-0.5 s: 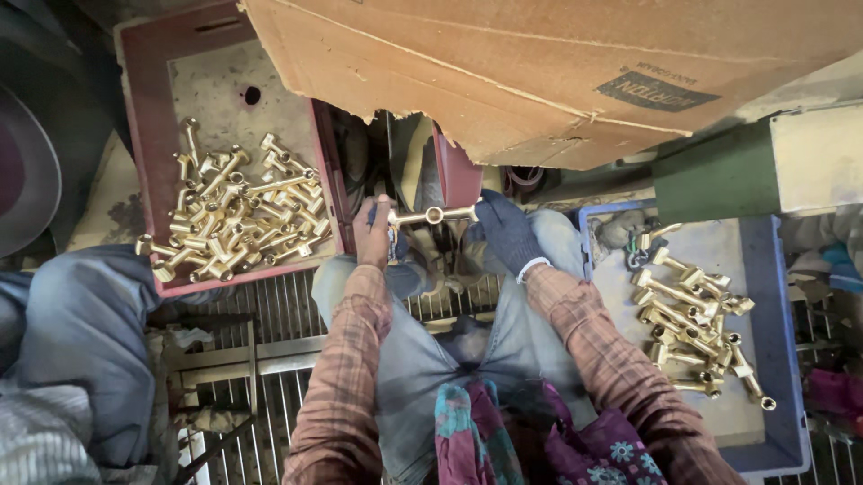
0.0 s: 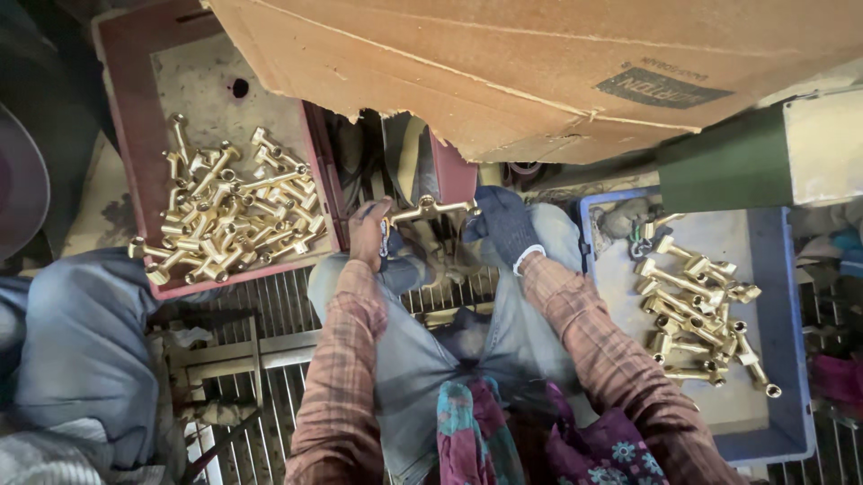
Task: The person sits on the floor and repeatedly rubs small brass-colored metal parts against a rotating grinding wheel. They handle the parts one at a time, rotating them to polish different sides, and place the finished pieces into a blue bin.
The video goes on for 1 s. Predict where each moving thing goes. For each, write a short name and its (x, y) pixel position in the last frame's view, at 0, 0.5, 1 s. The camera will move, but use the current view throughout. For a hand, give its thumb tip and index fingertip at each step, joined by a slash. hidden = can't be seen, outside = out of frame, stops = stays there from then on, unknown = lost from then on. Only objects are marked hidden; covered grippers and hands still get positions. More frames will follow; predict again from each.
left hand: (388, 200)/(391, 208) (380, 210)/(380, 215) (388, 222)/(382, 209)
right hand: (479, 191)/(470, 196) (479, 209)/(479, 226) (489, 220)/(483, 196)

